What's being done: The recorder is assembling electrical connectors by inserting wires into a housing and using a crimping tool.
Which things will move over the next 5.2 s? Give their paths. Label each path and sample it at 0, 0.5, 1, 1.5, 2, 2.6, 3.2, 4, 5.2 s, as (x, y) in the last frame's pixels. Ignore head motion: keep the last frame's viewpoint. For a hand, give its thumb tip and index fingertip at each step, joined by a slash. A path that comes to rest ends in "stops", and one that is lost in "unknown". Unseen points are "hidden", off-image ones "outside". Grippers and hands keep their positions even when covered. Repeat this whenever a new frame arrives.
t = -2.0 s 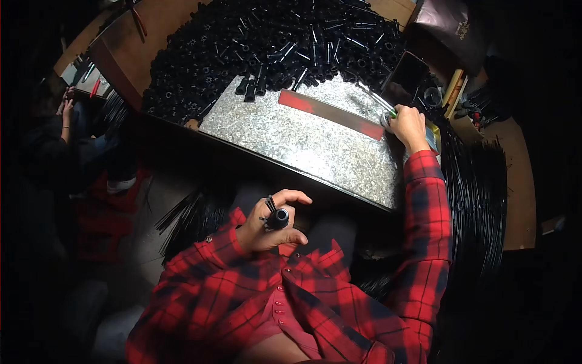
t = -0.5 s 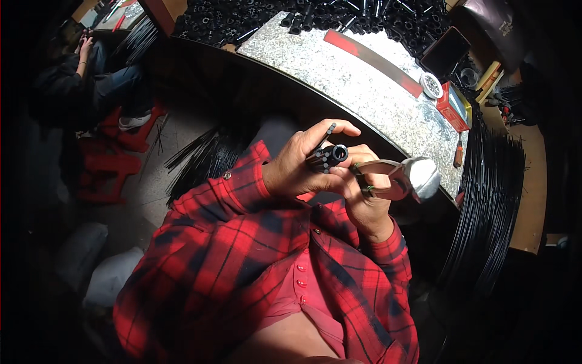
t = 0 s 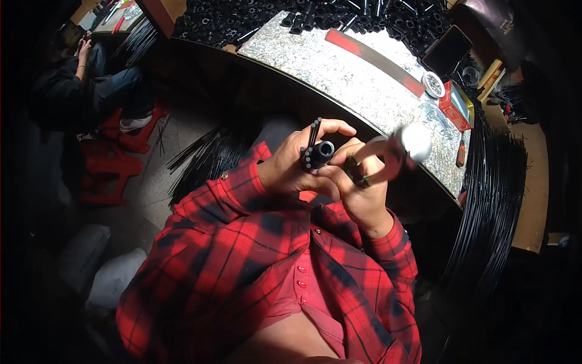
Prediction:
green-handled pincers: (380, 159) (344, 176) (355, 178) (353, 177) (354, 186) (349, 181) (348, 177) (348, 184) (351, 153)
bundle of black ribs with plastic sleeve: (316, 154) (278, 132) (303, 141) (309, 136) (303, 145) (297, 141) (283, 144) (283, 158) (282, 122)
left hand: (341, 200)/(348, 139) (308, 178)/(322, 132) (331, 189)/(333, 152) (337, 180)/(332, 135) (336, 183)/(329, 155) (329, 169)/(322, 153) (319, 182)/(316, 144) (319, 194)/(315, 166) (292, 131)/(305, 116)
right hand: (322, 170)/(334, 158) (369, 196)/(364, 155) (372, 186)/(379, 154) (371, 200)/(374, 156) (381, 205)/(371, 171) (373, 200)/(364, 165) (371, 191)/(366, 154) (374, 197)/(360, 160) (365, 185)/(364, 142)

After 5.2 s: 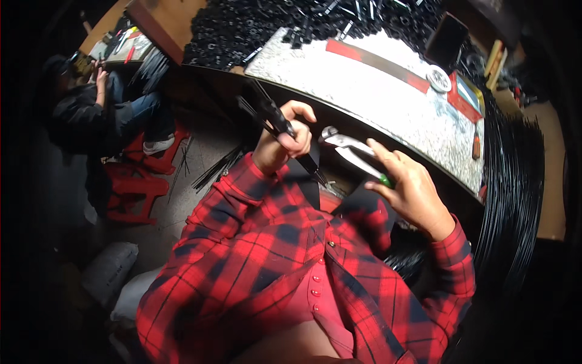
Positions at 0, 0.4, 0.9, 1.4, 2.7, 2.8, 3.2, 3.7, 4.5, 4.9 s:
green-handled pincers: (360, 158) (418, 120) stops
bundle of black ribs with plastic sleeve: (286, 135) (225, 102) (433, 178) (341, 170) (402, 100) (405, 102) (415, 105) (403, 101) (366, 124) (367, 124)
black plastic ring cap: hidden hidden hidden hidden hidden hidden hidden (308, 26) (369, 54) (374, 56)
left hand: (294, 142)/(310, 127) (166, 95)/(224, 72) (303, 123)/(354, 147) (359, 105)/(351, 51) (310, 25)/(313, 25) (256, 37)/(256, 35) (257, 54)/(253, 54) (304, 27)/(310, 20) (359, 57)/(374, 38) (371, 67)/(380, 41)
right hand: (377, 189)/(371, 146) (378, 169)/(385, 142) (425, 183)/(429, 165) (319, 182)/(337, 184) (406, 95)/(412, 97) (407, 97)/(417, 96) (414, 103)/(427, 102) (406, 92)/(416, 94) (375, 93)/(382, 91) (372, 93)/(378, 93)

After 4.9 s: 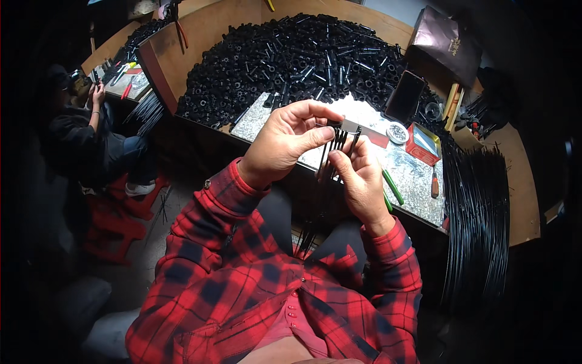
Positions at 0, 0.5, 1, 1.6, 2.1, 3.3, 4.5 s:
green-handled pincers: (385, 175) (385, 175) (385, 175) (385, 175) (385, 175) (385, 175) (373, 161)
bundle of black ribs with plastic sleeve: (329, 177) (329, 177) (329, 176) (332, 179) (332, 178) (305, 187) (299, 200)
black plastic ring cap: (334, 125) (334, 125) (336, 128) (339, 135) (347, 133) (311, 156) (289, 181)
left hand: (331, 133)/(339, 113) (333, 136)/(340, 115) (327, 130)/(340, 120) (329, 137)/(345, 129) (335, 133)/(350, 122) (309, 163)/(316, 151) (311, 185)/(303, 184)
right hand: (333, 153)/(338, 152) (336, 154)/(340, 150) (335, 153)/(334, 153) (338, 161)/(331, 163) (341, 160)/(325, 151) (311, 175)/(315, 180) (373, 173)/(384, 172)

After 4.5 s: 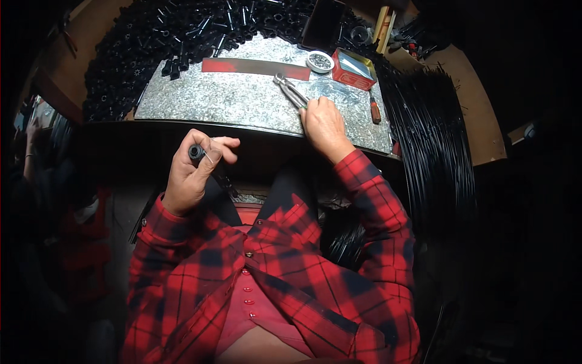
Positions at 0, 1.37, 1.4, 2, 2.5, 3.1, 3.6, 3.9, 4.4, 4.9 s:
green-handled pincers: (298, 98) (276, 186) (279, 189) (275, 196) (276, 202) (268, 198) (278, 191) stops
bundle of black ribs with plastic sleeve: (213, 170) (222, 184) (223, 185) (225, 192) (221, 195) (217, 188) (230, 190) (231, 190) stops
black plastic ring cap: (195, 152) (218, 176) (219, 178) (221, 185) (218, 188) (214, 181) (227, 184) (228, 185) (227, 181) (228, 179)
left hand: (221, 149)/(213, 150) (255, 195)/(236, 170) (255, 198)/(237, 172) (255, 209)/(242, 190) (252, 219)/(241, 194) (247, 211)/(236, 188) (259, 212)/(250, 184) (260, 214)/(250, 178) (260, 209)/(247, 172) (261, 205)/(247, 171)
right hand: (300, 111)/(312, 108) (296, 199)/(305, 190) (295, 205)/(303, 196) (295, 210)/(299, 194) (288, 210)/(296, 194) (287, 207)/(297, 193) (304, 202)/(284, 176) (306, 208)/(279, 184) (302, 204)/(278, 177) (292, 199)/(284, 185)

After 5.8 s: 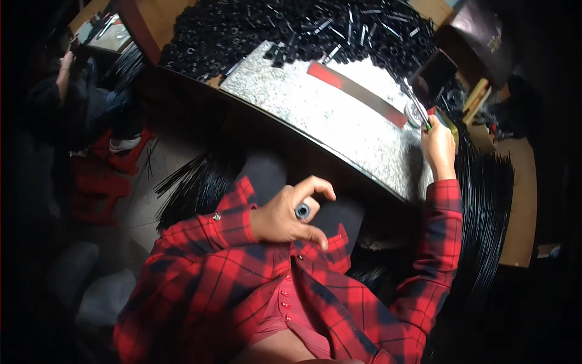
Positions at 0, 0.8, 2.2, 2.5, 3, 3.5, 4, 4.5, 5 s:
green-handled pincers: (419, 108) (416, 100) (337, 213) (339, 215) (329, 224) (314, 201) (315, 209) (322, 216) (332, 214)
bundle of black ribs with plastic sleeve: (302, 215) (316, 212) (306, 207) (304, 209) (297, 209) (289, 199) (261, 183) (275, 190) (284, 196)
black plastic ring cap: (302, 211) (316, 209) (306, 204) (305, 206) (298, 206) (289, 196) (258, 176) (273, 183) (283, 189)
left hand: (326, 249)/(331, 198) (337, 246)/(339, 201) (334, 232)/(331, 186) (332, 235)/(330, 188) (325, 242)/(326, 188) (316, 224)/(318, 180) (283, 221)/(290, 152) (308, 226)/(303, 167) (320, 223)/(310, 171)
right hand: (429, 131)/(429, 125) (422, 115)/(425, 110) (315, 214)/(319, 211) (314, 216)/(318, 214) (306, 215)/(311, 211) (301, 207)/(300, 200) (322, 228)/(322, 193) (342, 226)/(332, 196) (353, 220)/(343, 195)

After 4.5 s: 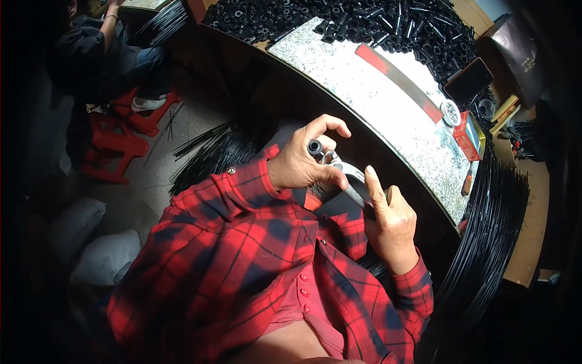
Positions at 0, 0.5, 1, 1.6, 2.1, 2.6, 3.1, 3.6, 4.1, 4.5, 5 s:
green-handled pincers: (359, 187) (369, 186) (374, 188) (368, 199) (361, 200) (410, 132) (412, 129) (411, 137) stops
bundle of black ribs with plastic sleeve: (316, 154) (324, 161) (328, 161) (326, 164) (322, 157) (148, 100) hidden hidden hidden hidden hidden
black plastic ring cap: (315, 147) (324, 155) (329, 154) (326, 156) (322, 148) hidden hidden hidden hidden hidden hidden
left hand: (347, 193)/(346, 136) (356, 194)/(352, 141) (360, 192)/(356, 139) (354, 205)/(355, 144) (357, 176)/(348, 134) unknown
right hand: (372, 203)/(370, 169) (383, 198)/(381, 169) (398, 202)/(386, 168) (390, 217)/(384, 181) (372, 221)/(371, 178) (409, 148)/(420, 129) (412, 149)/(419, 130) (412, 151)/(418, 129) (425, 176)/(435, 161) (464, 227)/(471, 231) (472, 209)/(473, 213)

